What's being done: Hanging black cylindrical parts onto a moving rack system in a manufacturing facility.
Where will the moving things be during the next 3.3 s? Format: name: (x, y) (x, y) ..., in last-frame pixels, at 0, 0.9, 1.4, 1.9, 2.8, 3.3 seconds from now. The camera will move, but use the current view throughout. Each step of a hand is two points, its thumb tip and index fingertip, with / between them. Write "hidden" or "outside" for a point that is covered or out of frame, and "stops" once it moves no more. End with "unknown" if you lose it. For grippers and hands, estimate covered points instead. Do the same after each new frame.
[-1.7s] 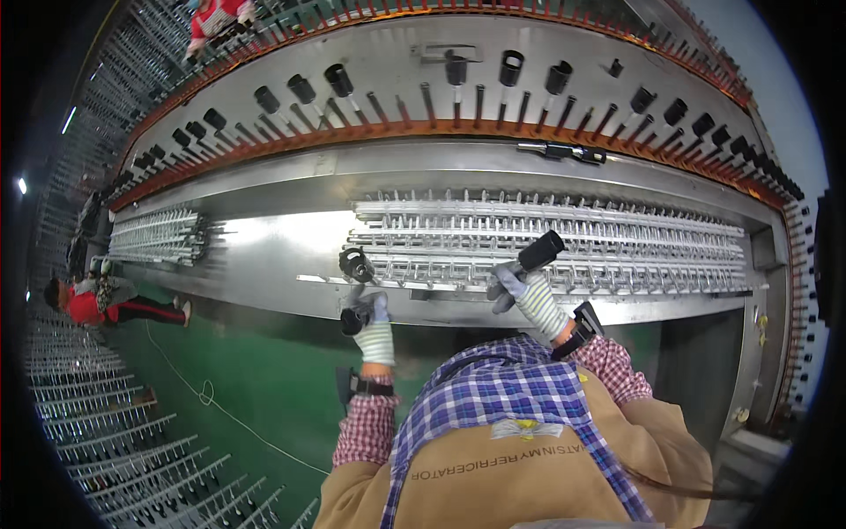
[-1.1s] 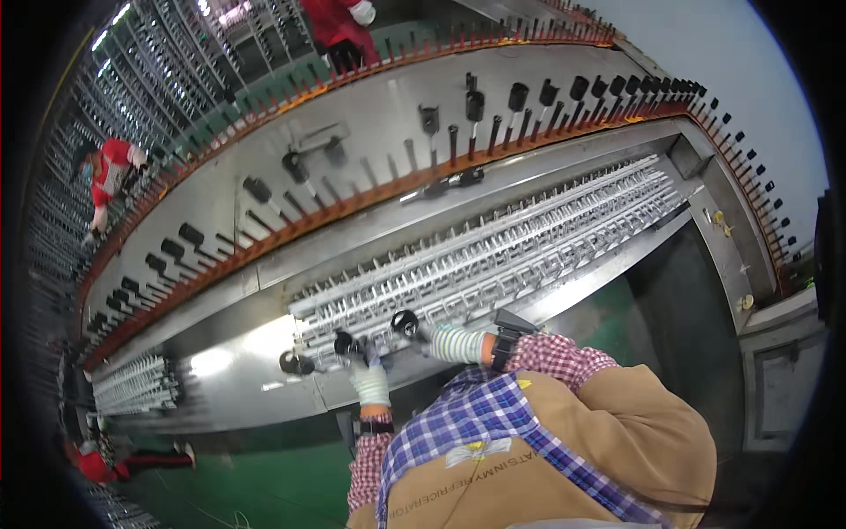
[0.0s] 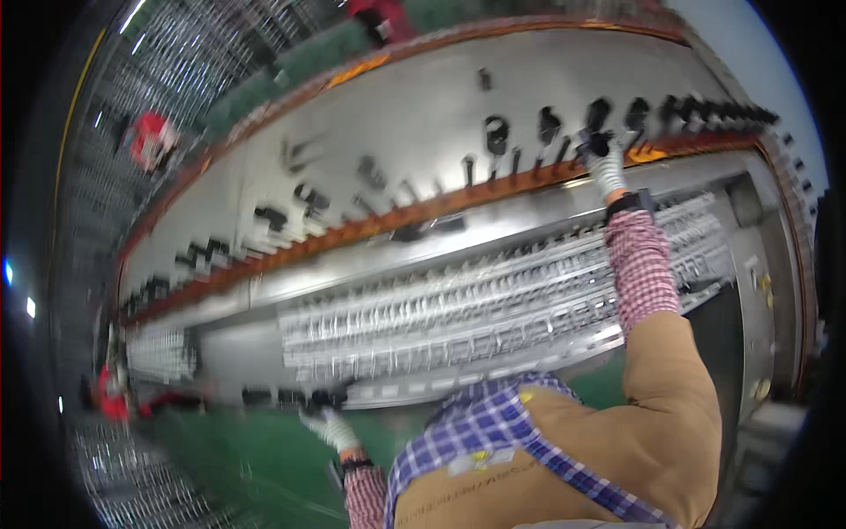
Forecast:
long metal peg rack: (489, 384) (479, 366) (498, 353) (512, 350) (527, 355) (519, 346)
black cylindrical part: (598, 143) (393, 376) stops
black cylindrical part: (599, 115) (412, 406) (466, 358) (446, 366) stops
black cylindrical part: hidden hidden hidden hidden (670, 93) (500, 337)
black cylindrical part: hidden hidden hidden hidden (664, 122) (510, 374)
left hand: (324, 406)/(306, 404) (371, 367)/(368, 375) (380, 365)/(369, 360) (360, 369)/(348, 371) (455, 371)/(441, 362) (457, 351)/(443, 349)
right hand: (599, 137)/(597, 133) (412, 367)/(396, 371) (448, 362)/(457, 362) (552, 196)/(553, 184) (640, 118)/(640, 110) (514, 347)/(500, 349)

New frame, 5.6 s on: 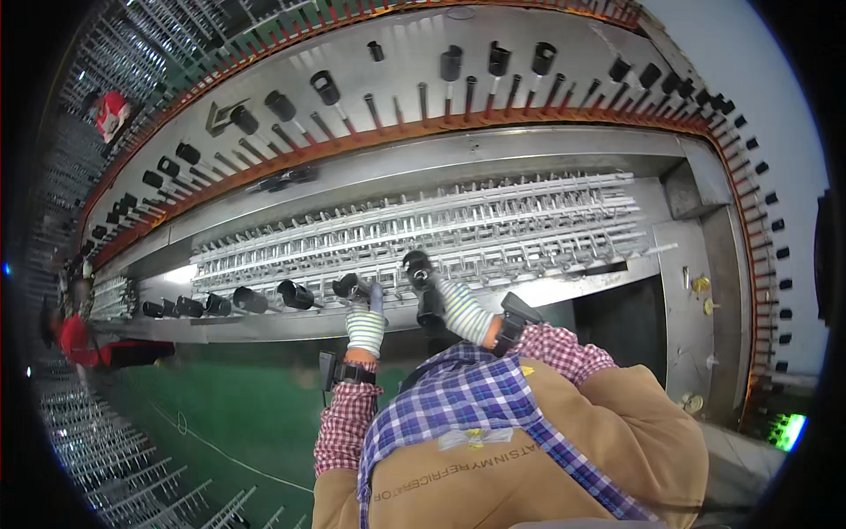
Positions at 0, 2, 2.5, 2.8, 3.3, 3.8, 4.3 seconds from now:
long metal peg rack: (397, 296) (423, 302) (435, 298) (416, 293) (419, 277) (417, 279) (423, 293)
black cylindrical part: (431, 308) (485, 267) stops
black cylindrical part: hidden (642, 105) (693, 85) (594, 215) (557, 244) (556, 261) (556, 261)
black cylindrical part: hidden hidden (677, 110) (580, 268) (556, 301) (598, 246) (565, 268)
left hand: (380, 286)/(374, 301) (468, 294)/(444, 279) (474, 278)/(467, 276) (476, 277)/(471, 283) (479, 272)/(452, 263) (465, 270)/(445, 257) (461, 302)/(441, 296)
right hand: (430, 287)/(425, 281) (621, 90)/(607, 94) (650, 100)/(649, 93) (568, 244)/(548, 249) (554, 266)/(541, 261) (574, 256)/(567, 270) (587, 285)/(580, 291)

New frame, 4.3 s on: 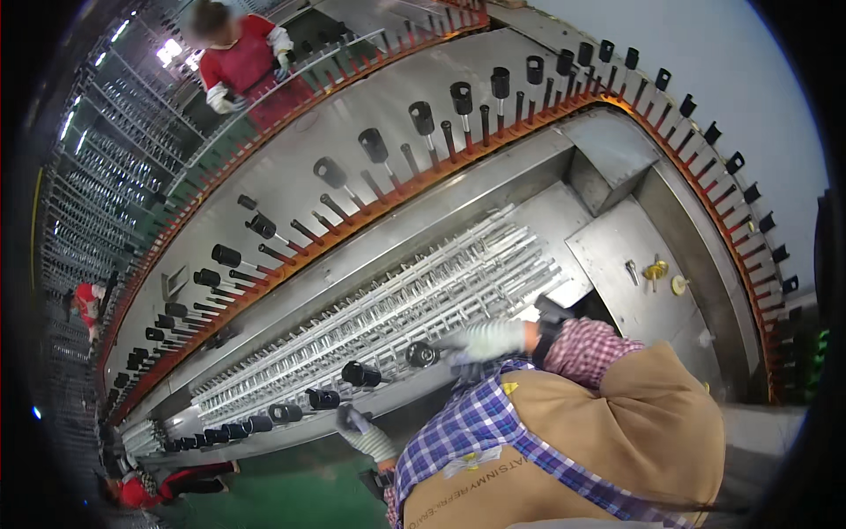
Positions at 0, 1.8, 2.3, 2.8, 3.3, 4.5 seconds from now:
long metal peg rack: (317, 410) (274, 403) (309, 492) hidden hidden hidden
left hand: (350, 409)/(339, 407) (249, 409)/(251, 396) (332, 501)/(327, 496) outside outside (241, 493)/(246, 490)
right hand: (454, 362)/(453, 368) (499, 295)/(503, 271) (308, 487)/(287, 480) outside unknown

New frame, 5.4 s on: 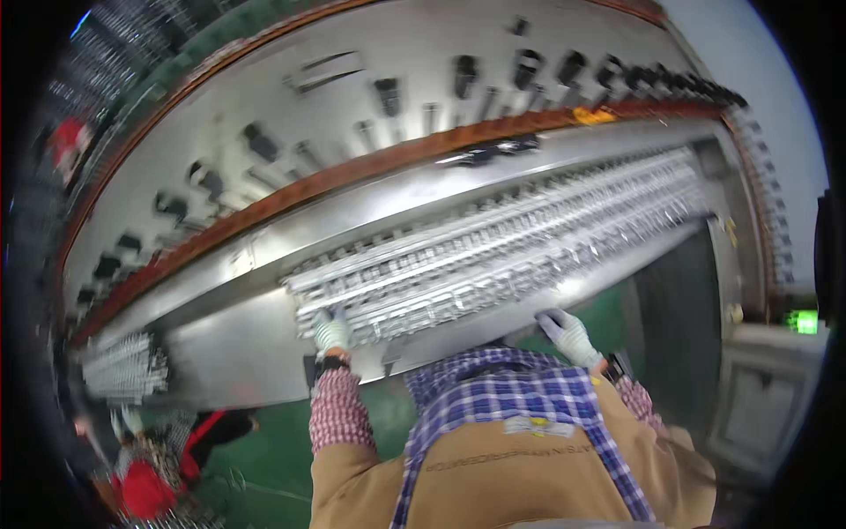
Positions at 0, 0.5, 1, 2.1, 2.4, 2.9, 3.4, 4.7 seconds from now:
long metal peg rack: hidden (555, 280) (575, 296) (524, 327) (534, 335) (574, 297) (545, 326) (539, 323)
black cylindrical part: hidden hidden hidden hidden (246, 178) (381, 167) (516, 271) (370, 374)
black cylindrical part: hidden hidden hidden hidden hidden (408, 109) (505, 312) (435, 354)
black cylindrical part: hidden hidden hidden hidden hidden hidden (595, 85) (502, 323)
left hand: (340, 309)/(330, 311) (309, 366)/(296, 362) (307, 413)/(291, 406) (326, 220)/(323, 209) (269, 199)/(264, 198) (416, 154)/(390, 146) (480, 280)/(490, 272) (444, 345)/(433, 337)
right hand: (544, 317)/(540, 317) (610, 235)/(589, 231) (615, 270)/(599, 268) (533, 301)/(530, 296) (567, 308)/(561, 305) (600, 254)/(591, 249) (566, 98)/(565, 99) (496, 334)/(499, 322)

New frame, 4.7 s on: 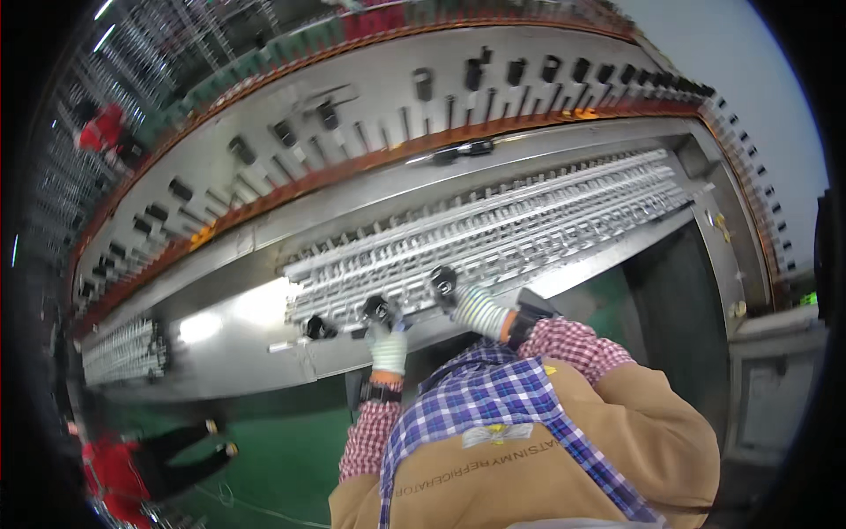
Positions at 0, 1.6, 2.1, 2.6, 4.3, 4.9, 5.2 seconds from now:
long metal peg rack: (489, 294) (521, 277) (546, 271) (534, 277) (558, 253) (563, 261) (555, 283)
black cylindrical part: (381, 312) (371, 294) stops
black cylindrical part: hidden (520, 291) (554, 244) (549, 238) stops
black cylindrical part: hidden hidden hidden (589, 81) (607, 220) (611, 212) (611, 212)
black cylindrical part: hidden hidden hidden hidden hidden (618, 89) (642, 114)
left hand: (398, 315)/(389, 310) (385, 308)/(387, 309) (385, 298)/(385, 299) (368, 325)/(342, 334) (510, 258)/(481, 259) (486, 273)/(478, 272) (471, 299)/(453, 303)
right hand: (446, 304)/(450, 296) (508, 282)/(496, 277) (531, 256)/(529, 270) (556, 113)/(557, 106) (588, 230)/(583, 235) (612, 113)/(609, 111) (623, 103)/(617, 113)

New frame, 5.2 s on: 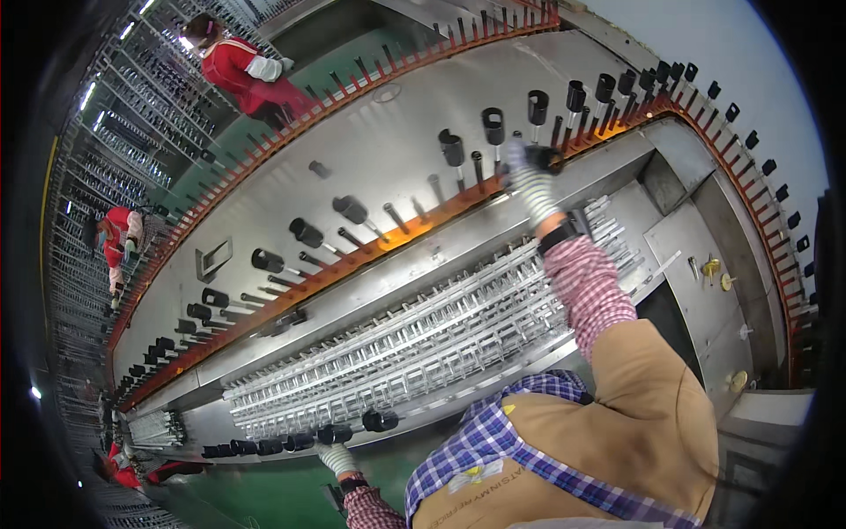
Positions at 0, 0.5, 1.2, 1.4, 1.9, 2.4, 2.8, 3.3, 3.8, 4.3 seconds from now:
long metal peg rack: (423, 417) (418, 401) (421, 379) (420, 376) (416, 376) (418, 388) (432, 408) (443, 383) (445, 363) (444, 362)
black cylindrical part: (539, 157) (589, 94) (435, 382) (437, 373) (433, 387) stops
black cylindrical part: hidden (598, 137) (461, 408) (459, 398) (496, 361) stops
black cylindrical part: hidden hidden hidden hidden hidden (550, 114) (651, 126) (587, 260) (544, 340) (544, 340)
black cylindrical part: hidden hidden hidden hidden hidden (588, 104) (588, 104) (597, 299) (596, 335) (564, 315)
left hand: (326, 433)/(317, 433) (400, 427)/(384, 418) (409, 378)/(403, 388) (408, 376)/(393, 376) (400, 380)/(396, 379) (391, 394)/(382, 390) (411, 413)/(390, 416) (435, 381)/(418, 384) (430, 360)/(427, 363) (425, 366)/(417, 365)
right hand: (507, 148)/(505, 165) (555, 130)/(552, 127) (452, 380)/(451, 375) (456, 380)/(455, 365) (488, 372)/(489, 367) (520, 135)/(523, 139) (630, 118)/(629, 120) (582, 278)/(568, 286) (574, 328)/(564, 319) (567, 336)/(566, 336)

